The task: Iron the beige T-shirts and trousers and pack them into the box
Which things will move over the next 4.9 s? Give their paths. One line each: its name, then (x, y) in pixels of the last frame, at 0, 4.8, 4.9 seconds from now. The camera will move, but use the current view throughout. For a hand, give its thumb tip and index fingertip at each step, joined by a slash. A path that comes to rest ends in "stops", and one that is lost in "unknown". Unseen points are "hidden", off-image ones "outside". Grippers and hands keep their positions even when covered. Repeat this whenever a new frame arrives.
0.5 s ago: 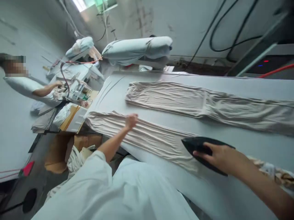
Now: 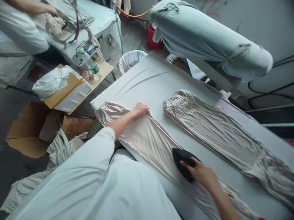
beige trousers: (225, 141) (141, 131) (142, 133)

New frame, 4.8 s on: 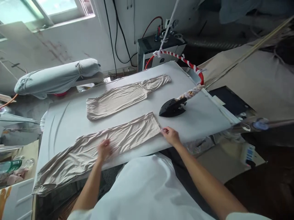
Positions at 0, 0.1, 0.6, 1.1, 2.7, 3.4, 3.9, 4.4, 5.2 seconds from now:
black steam iron: (172, 108) (172, 108) (172, 108) (172, 108) (172, 108) (172, 108) (168, 108) (153, 126) (74, 179)
beige trousers: (96, 150) (98, 150) (112, 140) (113, 141) (125, 136) (115, 136) (126, 142) (114, 147) (70, 162)
right hand: (164, 131)/(164, 130) (159, 131)/(160, 130) (158, 137)/(159, 137) (163, 134)/(163, 136) (158, 131)/(156, 129) (166, 129)/(166, 132) (164, 107)/(164, 106) (152, 128)/(148, 129) (54, 199)/(62, 186)

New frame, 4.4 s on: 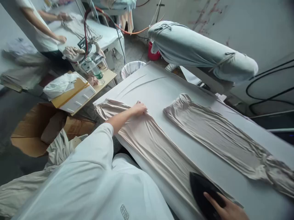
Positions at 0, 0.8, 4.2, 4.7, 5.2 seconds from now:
black steam iron: (207, 194) (113, 127) outside stops
beige trousers: (154, 150) (127, 121) hidden hidden hidden
beige trousers: (225, 139) hidden (139, 129) (140, 129) (155, 139)
left hand: (144, 114)/(145, 113) (106, 107)/(106, 106) unknown
right hand: (215, 206)/(205, 193) (101, 125)/(108, 123) outside/(230, 216) (234, 219)/outside (226, 219)/outside

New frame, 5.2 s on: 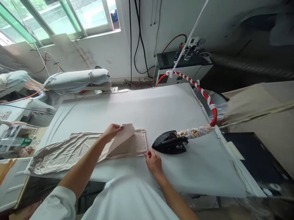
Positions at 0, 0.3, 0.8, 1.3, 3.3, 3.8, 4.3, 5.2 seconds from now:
black steam iron: (170, 143) (170, 143) (170, 143) (170, 143) (170, 143) (170, 143) (170, 143) (166, 135)
beige trousers: (87, 150) (92, 146) (91, 149) (92, 149) hidden (40, 136) (92, 151) (101, 150)
left hand: (125, 127)/(120, 133) (124, 132)/(124, 135) (134, 146)/(134, 145) (134, 144)/(133, 143) (56, 171)/(66, 171) unknown
right hand: (146, 154)/(148, 156) (146, 151)/(148, 157) (145, 152)/(147, 156) (139, 145)/(138, 146) unknown

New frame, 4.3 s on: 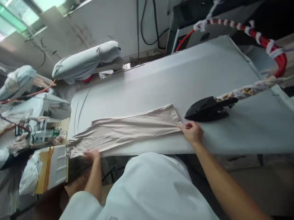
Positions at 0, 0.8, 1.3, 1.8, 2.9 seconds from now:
black steam iron: (208, 110) (202, 104) (159, 116) (126, 125) (82, 153)
beige trousers: (124, 131) (132, 129) (132, 129) (105, 137) (84, 141)
left hand: (105, 136)/(102, 143) (191, 117)/(181, 105) (104, 127)/(100, 126) (96, 123)/(98, 122) (63, 153)/(71, 155)
right hand: (181, 123)/(186, 124) (196, 101)/(203, 98) unknown

